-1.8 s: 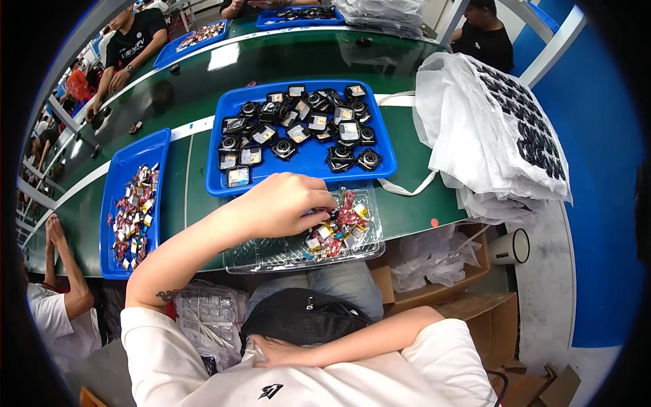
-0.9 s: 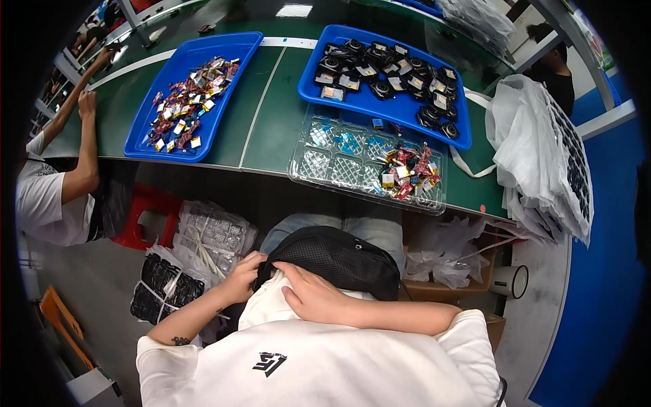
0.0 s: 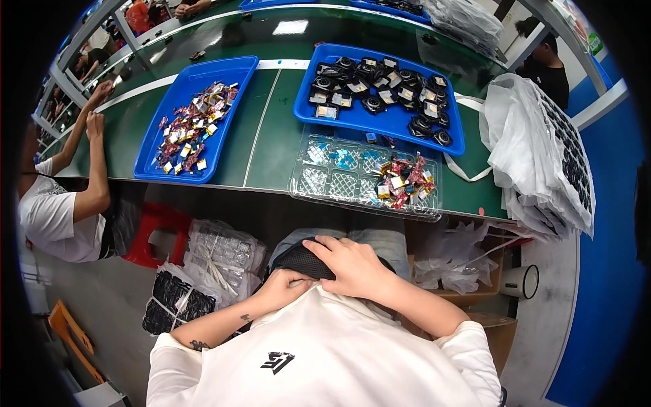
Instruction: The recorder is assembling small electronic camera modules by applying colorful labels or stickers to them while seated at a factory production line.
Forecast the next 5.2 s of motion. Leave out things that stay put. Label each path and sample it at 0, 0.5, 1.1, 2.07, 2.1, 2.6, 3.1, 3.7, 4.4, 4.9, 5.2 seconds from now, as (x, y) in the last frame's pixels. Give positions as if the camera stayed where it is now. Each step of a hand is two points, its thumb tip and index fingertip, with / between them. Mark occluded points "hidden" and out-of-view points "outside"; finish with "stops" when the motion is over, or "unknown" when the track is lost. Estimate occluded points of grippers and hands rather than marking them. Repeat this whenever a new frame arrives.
left hand: (313, 286)/(316, 283) (327, 307)/(333, 296) (324, 306)/(330, 295) (324, 287)/(328, 272) (326, 285)/(330, 270) (334, 272)/(342, 264) unknown
right hand: (326, 281)/(309, 241) (323, 282)/(309, 247) (325, 284)/(309, 251) (345, 251)/(352, 238) (345, 252)/(352, 239) (348, 252)/(355, 239) (343, 245)/(348, 236) (337, 232)/(338, 230) (333, 236)/(329, 233) (347, 260)/(333, 238) (362, 237)/(350, 224)

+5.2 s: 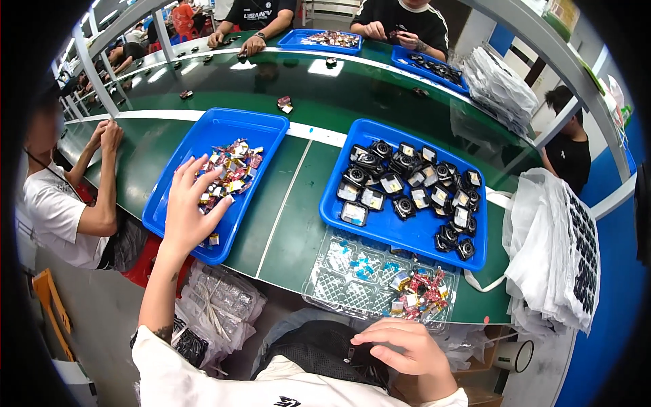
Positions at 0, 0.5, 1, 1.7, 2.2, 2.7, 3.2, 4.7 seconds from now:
first handful of red circuit boards with batteries: (230, 171) (236, 169) (224, 165) (384, 268) (364, 266) hidden hidden hidden
second handful of red circuit boards with batteries: hidden hidden hidden (220, 202) (220, 202) (215, 205) (212, 198) (427, 283)
left hand: (228, 202)/(222, 172) (243, 181)/(239, 157) (228, 167)/(228, 152) (378, 299)/(394, 274) (342, 284)/(352, 252) (239, 181)/(246, 165) (224, 207)/(219, 181) (436, 253)/(448, 244)
right hand: (369, 351)/(360, 338) (434, 267)/(440, 248) (423, 257)/(427, 247) (419, 257)/(428, 239) (388, 303)/(392, 273) (420, 272)/(425, 258) (425, 263)/(426, 257) (405, 305)/(424, 285)

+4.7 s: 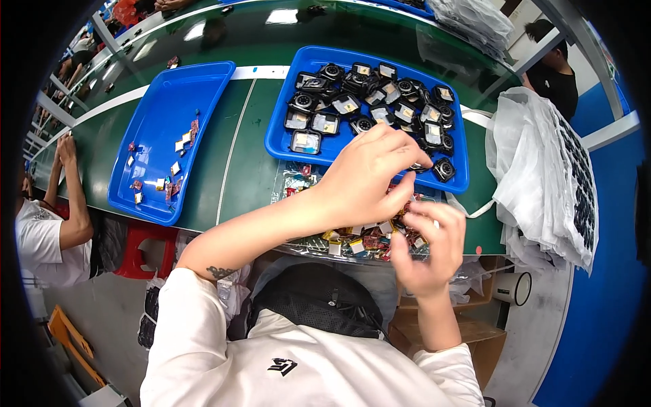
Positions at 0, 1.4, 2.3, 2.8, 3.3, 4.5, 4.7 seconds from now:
red circuit board with battery: hidden hidden hidden hidden (275, 226) (403, 35) (397, 21)
left hand: (408, 176)/(421, 164) (179, 99)/(209, 87) (229, 243)/(226, 237) (226, 241)/(224, 239) (263, 240)/(262, 221) (409, 38)/(401, 20) (400, 29)/(392, 25)
right hand: (380, 242)/(397, 215) (241, 251)/(236, 236) (239, 242)/(237, 234) (236, 243)/(237, 234) (281, 228)/(278, 216) (421, 49)/(416, 29) (437, 40)/(421, 26)

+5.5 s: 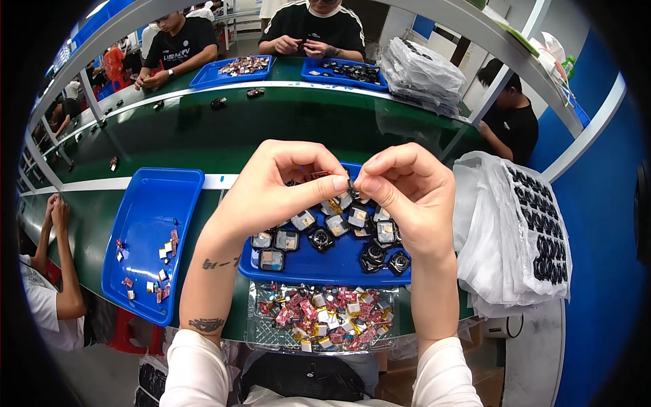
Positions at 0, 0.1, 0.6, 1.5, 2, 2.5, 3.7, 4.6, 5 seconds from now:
red circuit board with battery: (319, 177) (318, 179) (311, 175) (211, 163) (265, 161) (286, 156) (319, 164) (368, 166) (366, 162)
black camera housing: hidden hidden hidden hidden (319, 247) (335, 166) (358, 164) (390, 160) (378, 154)
left hand: (345, 185)/(343, 188) (347, 184)/(343, 190) (346, 177)/(341, 180) (316, 161)/(314, 164) (326, 160)/(323, 166) (324, 168)/(323, 169) (331, 161)/(327, 157) (346, 168)/(343, 169) (340, 165)/(338, 165)
right hand: (363, 184)/(366, 170) (359, 180)/(362, 165) (365, 168)/(362, 173) (310, 233)/(307, 215) (314, 262)/(322, 248) (335, 164)/(334, 151) (344, 170)/(342, 146) (367, 160)/(375, 145) (364, 164)/(364, 148)

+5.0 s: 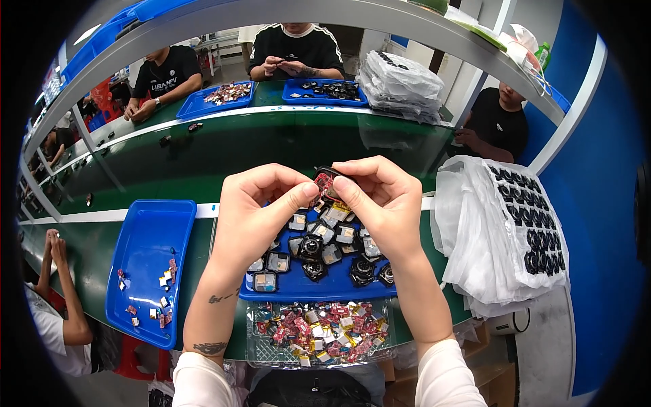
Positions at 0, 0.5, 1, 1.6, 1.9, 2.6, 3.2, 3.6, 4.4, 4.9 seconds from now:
red circuit board with battery: (325, 185) (324, 183) (230, 181) (216, 189) stops
black camera housing: (330, 178) (330, 186) (234, 180) (221, 189) stops
red circuit board with battery: hidden hidden hidden (286, 327) (291, 298) (334, 199) (330, 216) (345, 191) (332, 184) (312, 197)
left hand: (314, 187)/(313, 186) (318, 184)/(315, 182) (224, 178)/(217, 182) (305, 336)/(294, 315) (295, 303)/(287, 297) (328, 197)/(323, 199) (320, 211)/(320, 215) (321, 191)/(320, 196) (323, 189)/(325, 169) (327, 200)/(327, 194)
right hand: (337, 183)/(335, 168) (332, 186)/(337, 171) (342, 170)/(341, 166) (331, 188)/(331, 188) (324, 219)/(322, 211) (347, 202)/(349, 191) (348, 219)/(345, 210) (357, 196)/(357, 186) (346, 189)/(345, 173) (349, 189)/(348, 176)

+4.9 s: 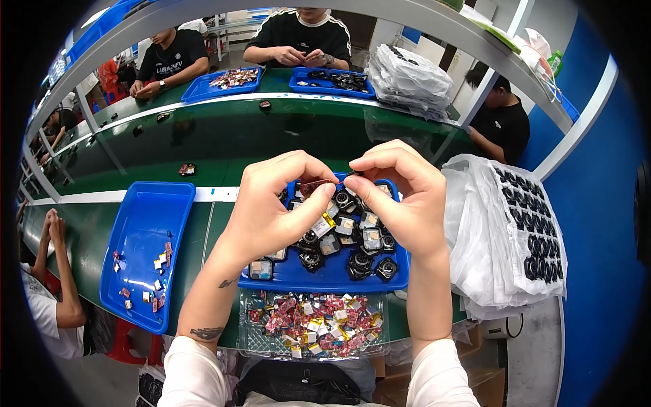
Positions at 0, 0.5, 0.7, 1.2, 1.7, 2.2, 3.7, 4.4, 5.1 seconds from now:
red circuit board with battery: (313, 185) (308, 181) (305, 183) (287, 161) (282, 164) (290, 179) (325, 166) (340, 180) (330, 175)
black camera housing: (309, 238) (309, 238) (309, 238) (304, 247) (316, 222) (331, 178) (346, 162) (352, 173) (333, 171)
left hand: (329, 189)/(329, 182) (334, 182)/(329, 182) (331, 184)/(328, 186) (308, 160)/(310, 160) (308, 166)/(307, 169) (317, 176)/(311, 176) (321, 174)/(319, 160) (333, 189)/(329, 183) (329, 183)/(324, 172)
right hand: (352, 180)/(352, 166) (355, 182)/(354, 172) (351, 177)/(352, 168) (298, 252)/(281, 246) (318, 228)/(315, 220) (323, 187)/(319, 166) (357, 157)/(357, 148) (345, 176)/(352, 162) (336, 177)/(342, 166)

